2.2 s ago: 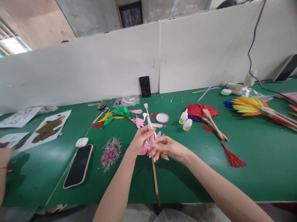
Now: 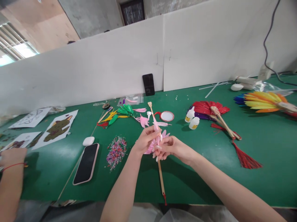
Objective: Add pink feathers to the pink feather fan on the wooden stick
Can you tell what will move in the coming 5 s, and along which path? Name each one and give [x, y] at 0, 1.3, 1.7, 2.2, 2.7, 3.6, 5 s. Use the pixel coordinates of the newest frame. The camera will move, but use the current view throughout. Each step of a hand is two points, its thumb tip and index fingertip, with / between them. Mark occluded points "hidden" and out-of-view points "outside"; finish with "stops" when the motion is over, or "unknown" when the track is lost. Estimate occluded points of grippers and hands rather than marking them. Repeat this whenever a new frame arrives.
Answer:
small bunch of pink feathers: [157, 132] [152, 128] [153, 127] [157, 130] [158, 131] [151, 127] [158, 128]
left hand: [160, 131]/[159, 136] [156, 125]/[155, 128] [156, 125]/[156, 129] [158, 126]/[157, 133] [160, 127]/[159, 136] [153, 123]/[153, 127] [161, 127]/[161, 133]
right hand: [157, 148]/[156, 151] [159, 140]/[161, 149] [163, 138]/[166, 149] [164, 138]/[167, 149] [163, 141]/[164, 152] [161, 134]/[159, 143] [156, 141]/[160, 149]

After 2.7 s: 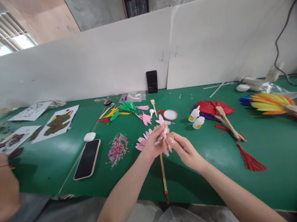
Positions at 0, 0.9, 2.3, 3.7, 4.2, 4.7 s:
small bunch of pink feathers: [163, 129] [156, 125] [163, 126] [159, 125] [158, 122] [155, 124]
left hand: [166, 125]/[164, 134] [158, 120]/[158, 125] [166, 125]/[165, 132] [162, 124]/[160, 133] [163, 123]/[160, 131] [159, 121]/[156, 130]
right hand: [170, 139]/[170, 151] [167, 132]/[164, 142] [161, 139]/[164, 147] [159, 140]/[162, 145] [165, 138]/[166, 143] [167, 131]/[165, 139]

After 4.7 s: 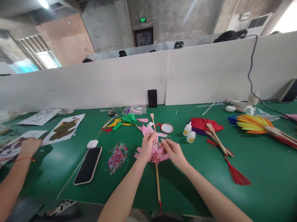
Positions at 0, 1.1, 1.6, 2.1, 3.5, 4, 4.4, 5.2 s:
right hand: [162, 141]/[161, 148] [168, 138]/[168, 141] [121, 152]/[120, 157] [150, 132]/[147, 135] [159, 148]/[157, 154] [159, 152]/[159, 154] [159, 156]/[157, 155] [158, 151]/[157, 152]

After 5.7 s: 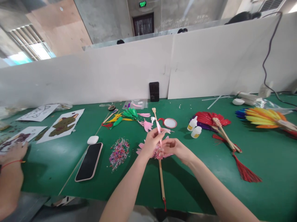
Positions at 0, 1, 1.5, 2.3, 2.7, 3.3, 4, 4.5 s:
left hand: [165, 132]/[166, 132] [165, 132]/[165, 132] [165, 132]/[165, 132] [165, 131]/[165, 131] [162, 131]/[163, 130] [160, 129]/[161, 128] stops
right hand: [161, 151]/[159, 147] [161, 150]/[161, 148] [161, 147]/[159, 147] [161, 148]/[162, 150] [163, 143]/[165, 150] [165, 137]/[168, 147] [164, 139]/[164, 146] [165, 138]/[167, 146]

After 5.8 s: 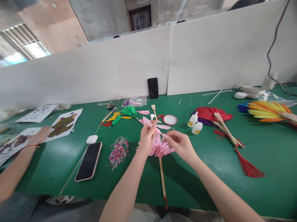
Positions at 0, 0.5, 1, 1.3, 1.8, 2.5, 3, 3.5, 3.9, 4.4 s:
small bunch of pink feathers: [151, 126] [154, 127] [155, 128] stops
left hand: [156, 125]/[157, 123] [161, 126]/[160, 125] [160, 125]/[161, 124] [161, 126]/[162, 126] [164, 128]/[164, 127] [164, 128]/[164, 128] [165, 130]/[166, 128] [163, 128]/[165, 127] stops
right hand: [164, 136]/[165, 140] [164, 142]/[163, 147] [163, 136]/[164, 142] [160, 142]/[162, 143] [159, 141]/[164, 146] [160, 148]/[164, 146] [161, 140]/[166, 147] [161, 146]/[163, 145] [163, 142]/[165, 149] [163, 137]/[168, 146]

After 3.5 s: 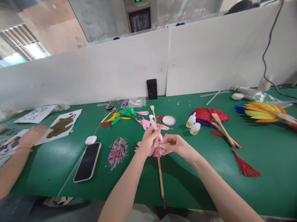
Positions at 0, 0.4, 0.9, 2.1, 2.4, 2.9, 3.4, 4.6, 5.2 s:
left hand: [161, 128]/[163, 128] [161, 129]/[162, 127] [160, 128]/[162, 126] [160, 126]/[157, 132] [162, 129]/[163, 125] [162, 130]/[163, 125] [163, 130]/[164, 126] [162, 129]/[161, 127] [165, 131]/[165, 130]
right hand: [160, 146]/[161, 146] [162, 142]/[163, 150] [161, 137]/[166, 146] [166, 134]/[168, 142] [163, 134]/[165, 143] [160, 139]/[162, 144] [161, 146]/[162, 145] [161, 141]/[162, 150] [158, 145]/[162, 151]

